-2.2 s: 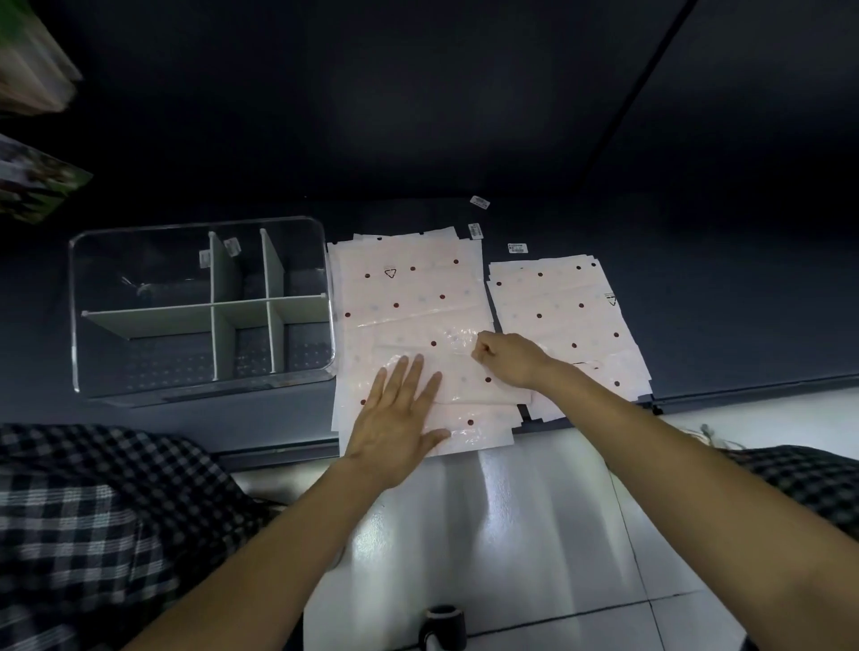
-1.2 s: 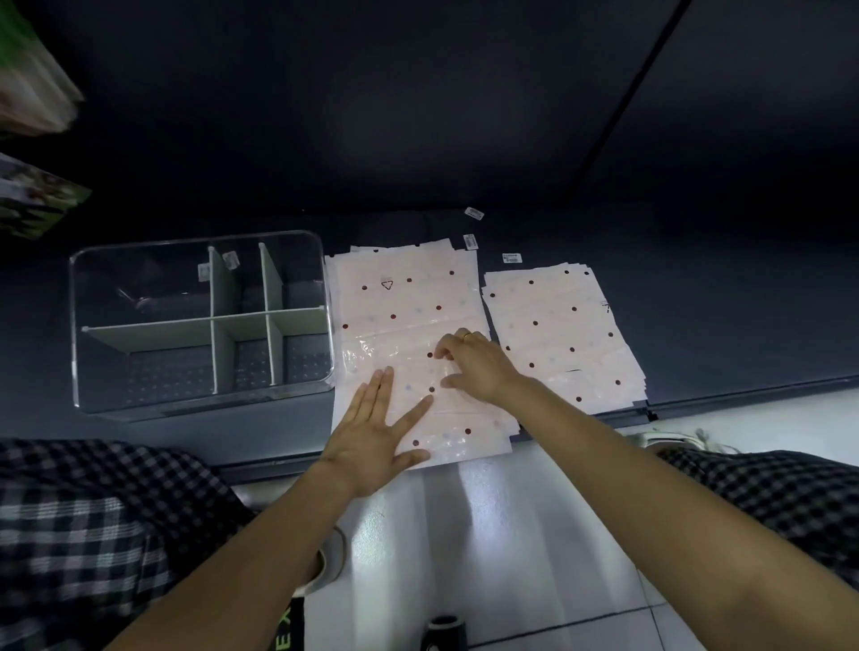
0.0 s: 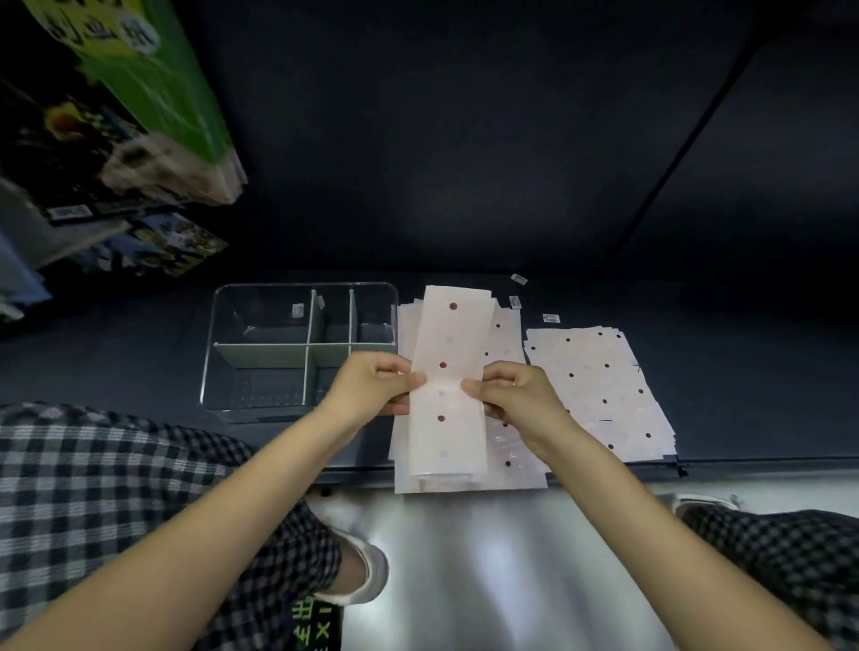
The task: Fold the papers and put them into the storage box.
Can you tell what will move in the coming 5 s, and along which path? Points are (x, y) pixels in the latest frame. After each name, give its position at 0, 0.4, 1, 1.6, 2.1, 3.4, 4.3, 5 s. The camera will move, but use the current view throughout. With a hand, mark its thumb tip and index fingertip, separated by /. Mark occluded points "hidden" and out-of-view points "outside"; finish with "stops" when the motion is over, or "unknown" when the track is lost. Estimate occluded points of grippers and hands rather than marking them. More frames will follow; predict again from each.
pink polka-dot plastic bag: (447, 383) (448, 404) (426, 403) (405, 346) (303, 315) (232, 323) (241, 321) (241, 321)
pink polka-dot plastic bag: (494, 352) (494, 352) (494, 352) (494, 352) (494, 352) (494, 352) (463, 390) (472, 396)
left hand: (425, 377)/(422, 380) (412, 365)/(426, 364) (424, 347)/(431, 356) (375, 350)/(374, 346) (270, 325)/(269, 319) (269, 391)/(204, 350) (438, 486)/(434, 443) (444, 430)/(442, 437)
right hand: (462, 385)/(468, 387) (482, 373)/(471, 368) (439, 352)/(424, 340) (438, 319)/(436, 324) (335, 297)/(333, 299) (240, 326)/(253, 328) (501, 473)/(498, 445) (522, 430)/(524, 432)

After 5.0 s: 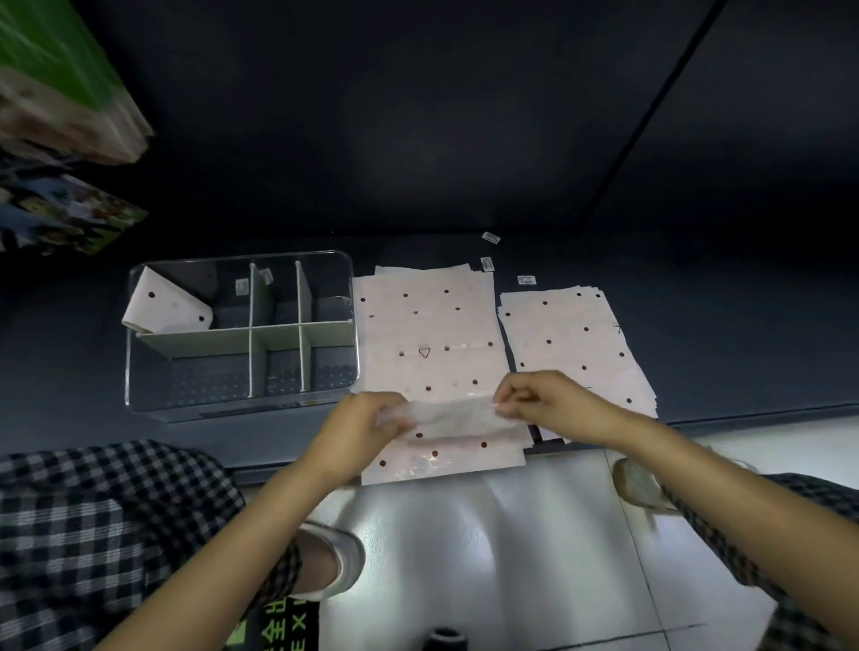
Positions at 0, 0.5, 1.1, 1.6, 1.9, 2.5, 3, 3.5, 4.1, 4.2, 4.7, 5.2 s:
pink polka-dot plastic bag: (435, 383) (440, 360) (434, 381) (437, 392) (433, 392) (440, 427) (434, 405) (439, 414) (441, 411) (442, 412) (434, 398) (427, 384)
left hand: (409, 416)/(407, 425) (426, 431)/(422, 378) (446, 450)/(433, 394) (409, 468)/(389, 403) (409, 459)/(389, 400) (406, 460)/(414, 422) (385, 436)/(378, 428) (436, 454)/(424, 399) (423, 481)/(425, 423) (424, 481)/(424, 422) (399, 415)/(390, 384) (402, 388)/(412, 389)
right hand: (496, 411)/(497, 413) (462, 311)/(460, 317) (430, 407)/(428, 373) (501, 421)/(505, 405) (470, 426)/(465, 419) (487, 453)/(485, 456) (475, 365)/(473, 364) (438, 435)/(445, 387) (462, 405)/(469, 364) (449, 406)/(444, 372) (444, 388)/(452, 385) (433, 386)/(439, 380)

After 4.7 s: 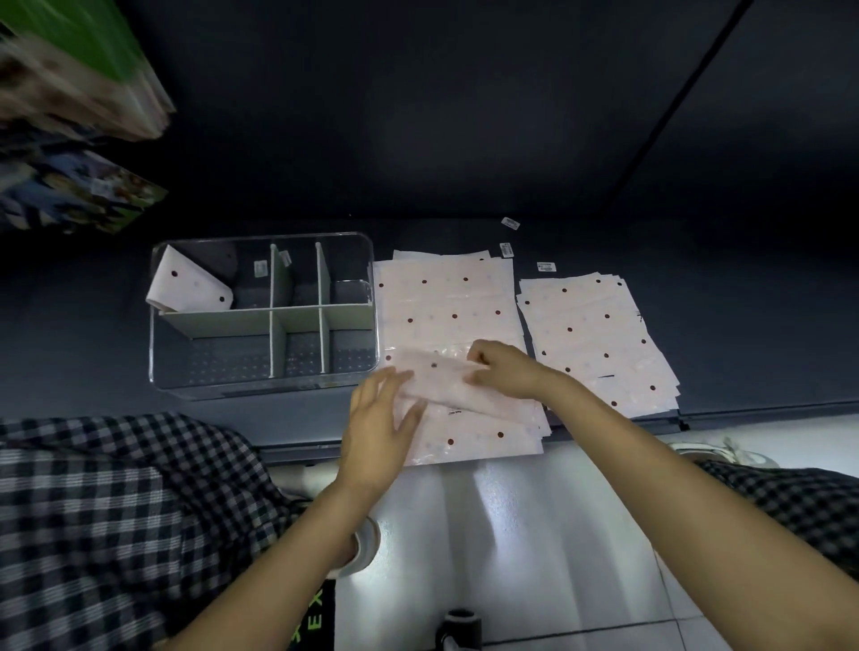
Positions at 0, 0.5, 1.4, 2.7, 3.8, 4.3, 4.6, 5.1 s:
pink polka-dot plastic bag: (454, 383) (449, 367) (435, 403) (217, 272) (227, 281) stops
pink polka-dot plastic bag: (451, 340) (451, 340) (451, 340) (451, 340) (451, 340) (453, 364) (461, 395) (463, 347)
left hand: (420, 398)/(411, 368) (426, 371)/(436, 372) (406, 354)/(414, 363) (198, 302)/(153, 274) (395, 411)/(404, 370) (414, 457)/(422, 430) (424, 434)/(418, 443) (448, 415)/(459, 378)
right hand: (463, 373)/(472, 370) (457, 369)/(463, 363) (497, 359)/(466, 354) (219, 257)/(223, 259) (458, 391)/(461, 357) (514, 442)/(502, 432) (527, 423)/(536, 443) (499, 308)/(499, 314)

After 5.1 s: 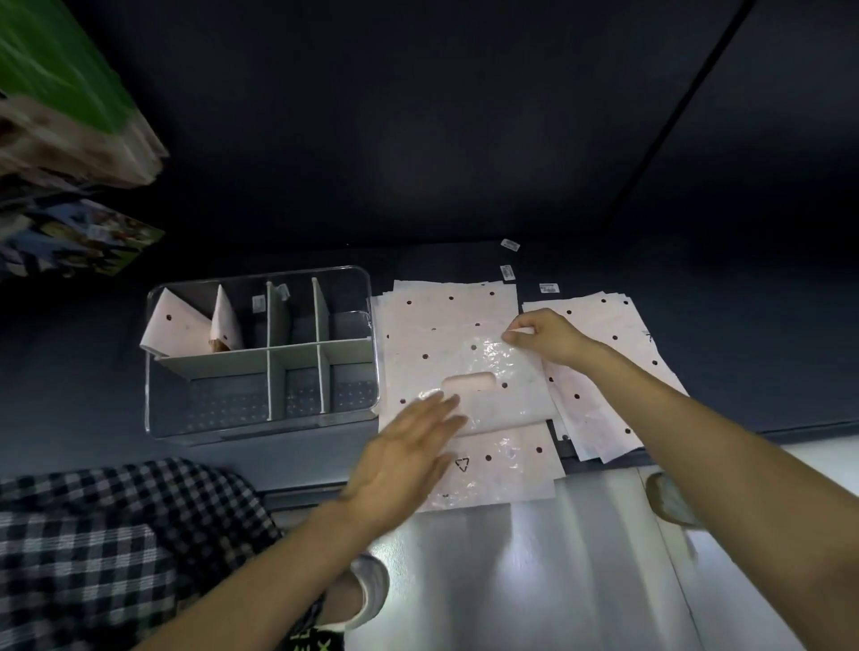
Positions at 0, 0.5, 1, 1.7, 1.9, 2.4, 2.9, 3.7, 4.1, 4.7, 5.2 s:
pink polka-dot plastic bag: (466, 383) (461, 410) (461, 428) (459, 428) (462, 428) (464, 428) (472, 448) (475, 443) (476, 442) (464, 454) (477, 436)
left hand: (454, 455)/(463, 414) (467, 497)/(451, 427) (475, 487)/(455, 420) (473, 493)/(447, 422) (473, 494)/(450, 423) (469, 465)/(457, 417) (437, 470)/(445, 452) (442, 442)/(443, 435) (447, 444)/(452, 429) (433, 446)/(430, 464) (490, 484)/(468, 418)
right hand: (502, 336)/(503, 341) (479, 431)/(474, 399) (481, 475)/(467, 433) (479, 477)/(468, 430) (518, 473)/(519, 425) (519, 468)/(499, 426) (524, 453)/(507, 462) (506, 441)/(506, 423) (509, 431)/(528, 439) (489, 427)/(498, 439) (476, 402)/(484, 408)

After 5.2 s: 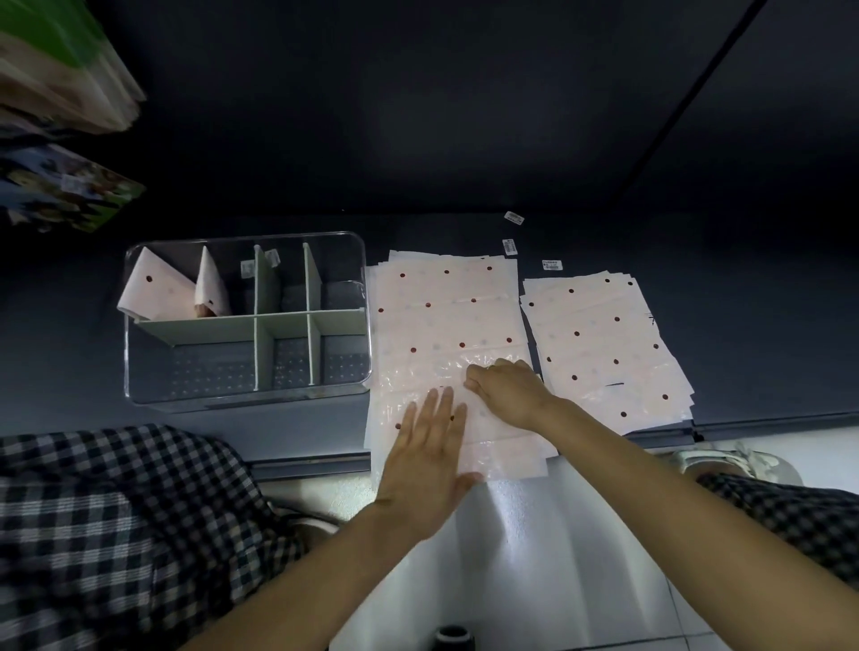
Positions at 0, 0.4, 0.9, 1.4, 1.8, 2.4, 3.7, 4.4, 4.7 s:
pink polka-dot plastic bag: (156, 289) (156, 289) (156, 289) (156, 289) (156, 289) (156, 289) (156, 289) (139, 268) (128, 270)
pink polka-dot plastic bag: (211, 283) (211, 283) (211, 283) (211, 283) (211, 283) (211, 283) (211, 283) (183, 281) (151, 270)
pink polka-dot plastic bag: (470, 413) (458, 414) (476, 415) (481, 384) (436, 374) (447, 420) (353, 372) (209, 258) (174, 271)
left hand: (481, 463)/(461, 395) (480, 483)/(463, 412) (469, 487)/(454, 410) (454, 406)/(446, 395) (431, 375)/(449, 392) (388, 380)/(398, 376) (346, 349)/(351, 342) (185, 304)/(175, 290) (152, 305)/(165, 287)
right hand: (470, 379)/(478, 386) (458, 404)/(448, 376) (509, 438)/(510, 381) (497, 376)/(492, 352) (457, 380)/(448, 383) (459, 392)/(454, 366) (370, 338)/(374, 371) (207, 245)/(222, 241) (174, 275)/(187, 261)

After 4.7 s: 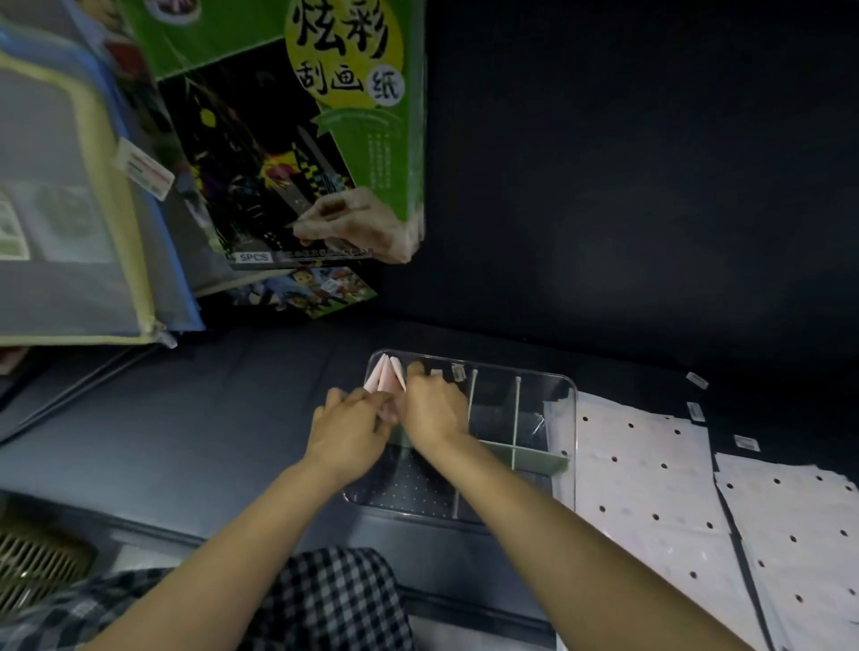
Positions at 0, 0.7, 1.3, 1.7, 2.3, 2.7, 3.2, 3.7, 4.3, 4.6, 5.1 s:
pink polka-dot plastic bag: (385, 375) (388, 382) (390, 392) stops
pink polka-dot plastic bag: (396, 376) (403, 395) (414, 398) stops
pink polka-dot plastic bag: (647, 523) (647, 523) (647, 523) (647, 523) (655, 556) (662, 567) (684, 610) (715, 590) (659, 537) (665, 542) (683, 600)
left hand: (387, 410)/(393, 392) (386, 407)/(384, 385) outside/(620, 594) outside/(628, 630) outside/(598, 636) outside/(612, 638) outside (697, 581)/(666, 528) outside/(632, 596) outside/(637, 604) outside/(640, 599)
right hand: (406, 384)/(414, 372) (441, 421)/(437, 413) outside/(704, 616) outside outside outside outside (790, 540)/(782, 544) (719, 494)/(708, 494) (744, 507)/(743, 489) outside/(758, 628)

